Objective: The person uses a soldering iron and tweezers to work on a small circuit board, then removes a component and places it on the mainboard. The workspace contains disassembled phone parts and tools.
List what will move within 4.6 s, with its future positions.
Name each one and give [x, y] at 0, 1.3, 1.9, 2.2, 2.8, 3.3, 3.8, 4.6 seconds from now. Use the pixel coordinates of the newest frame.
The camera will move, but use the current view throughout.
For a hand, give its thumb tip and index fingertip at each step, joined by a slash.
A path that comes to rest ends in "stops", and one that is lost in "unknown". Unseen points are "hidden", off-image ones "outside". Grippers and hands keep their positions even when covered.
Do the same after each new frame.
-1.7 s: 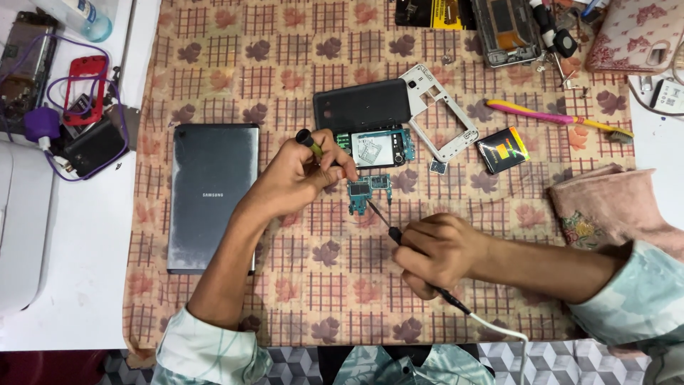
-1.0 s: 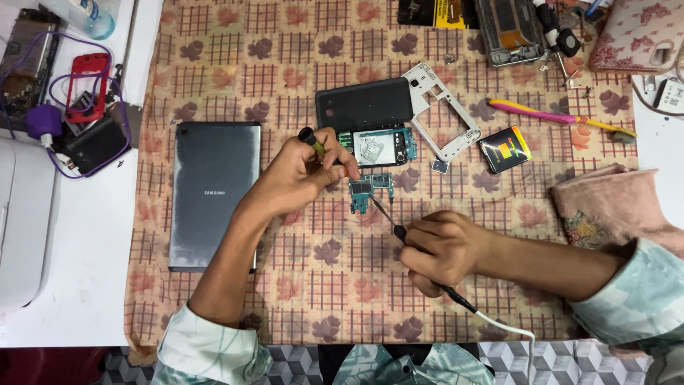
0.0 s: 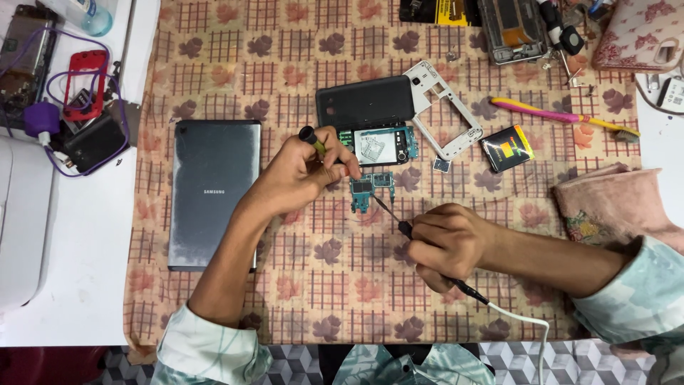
right hand: [418, 260]/[436, 250] [416, 252]/[422, 248] [418, 260]/[427, 249] [417, 261]/[429, 251] [418, 261]/[426, 251] [415, 263]/[428, 252] [432, 257]/[433, 247] [429, 255]/[429, 244]

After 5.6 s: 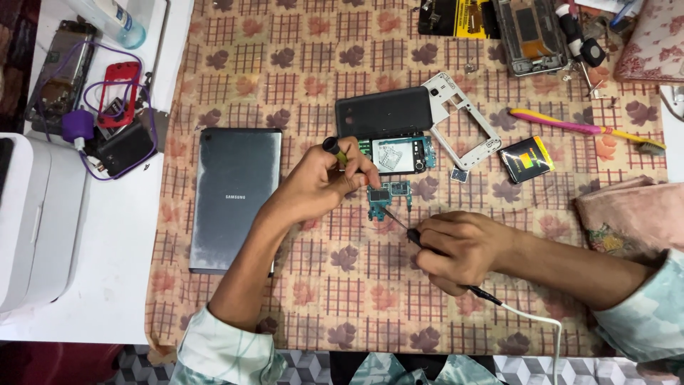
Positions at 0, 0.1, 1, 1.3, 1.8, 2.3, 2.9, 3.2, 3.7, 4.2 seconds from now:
right hand: [437, 260]/[442, 255] [437, 261]/[442, 259] [440, 271]/[451, 261] [443, 269]/[451, 259] [448, 269]/[458, 264] [439, 276]/[445, 261] [439, 280]/[450, 264] [446, 266]/[451, 265] [451, 300]/[452, 266] [445, 274]/[447, 260]

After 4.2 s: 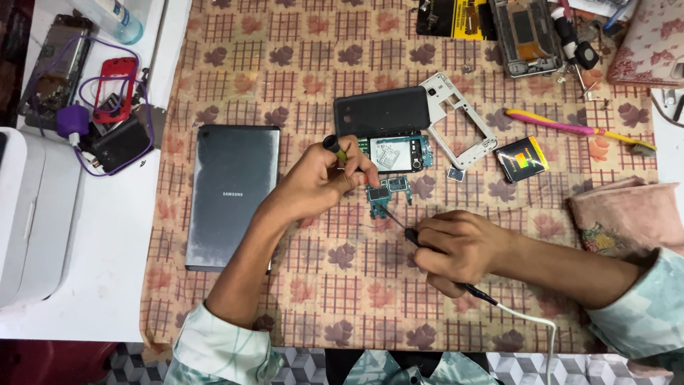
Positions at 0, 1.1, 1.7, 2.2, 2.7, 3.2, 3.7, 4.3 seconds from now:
green and black precision screwdriver: [342, 155] [416, 360] [315, 255] [344, 160] [338, 159] [338, 156] stops
left hand: [356, 177]/[347, 174] [406, 335]/[406, 352] [342, 223]/[342, 230] [358, 173]/[357, 166] [357, 171]/[350, 166] [356, 172]/[351, 161] [352, 174]/[351, 163] [357, 169]/[349, 158]
right hand: [442, 270]/[444, 256] [427, 274]/[432, 256] [427, 276]/[433, 258] [427, 272]/[433, 256] stops

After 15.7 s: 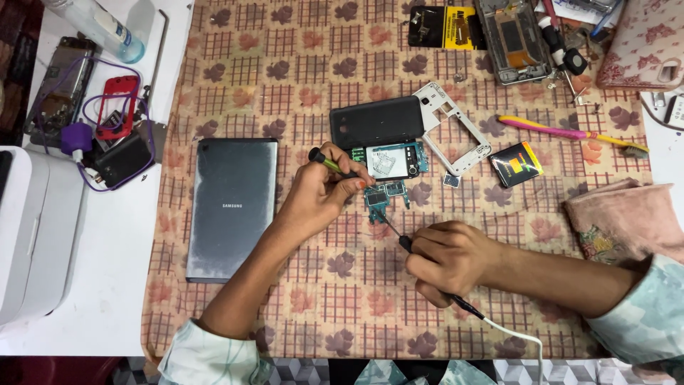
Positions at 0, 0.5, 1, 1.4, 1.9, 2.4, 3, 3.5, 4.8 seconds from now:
right hand: [425, 271]/[432, 266] [428, 275]/[434, 268] [429, 275]/[433, 265] [429, 273]/[432, 265] [431, 271]/[431, 264] [431, 274]/[431, 265] [433, 273]/[420, 258] [429, 275]/[438, 269] [422, 271]/[431, 267]

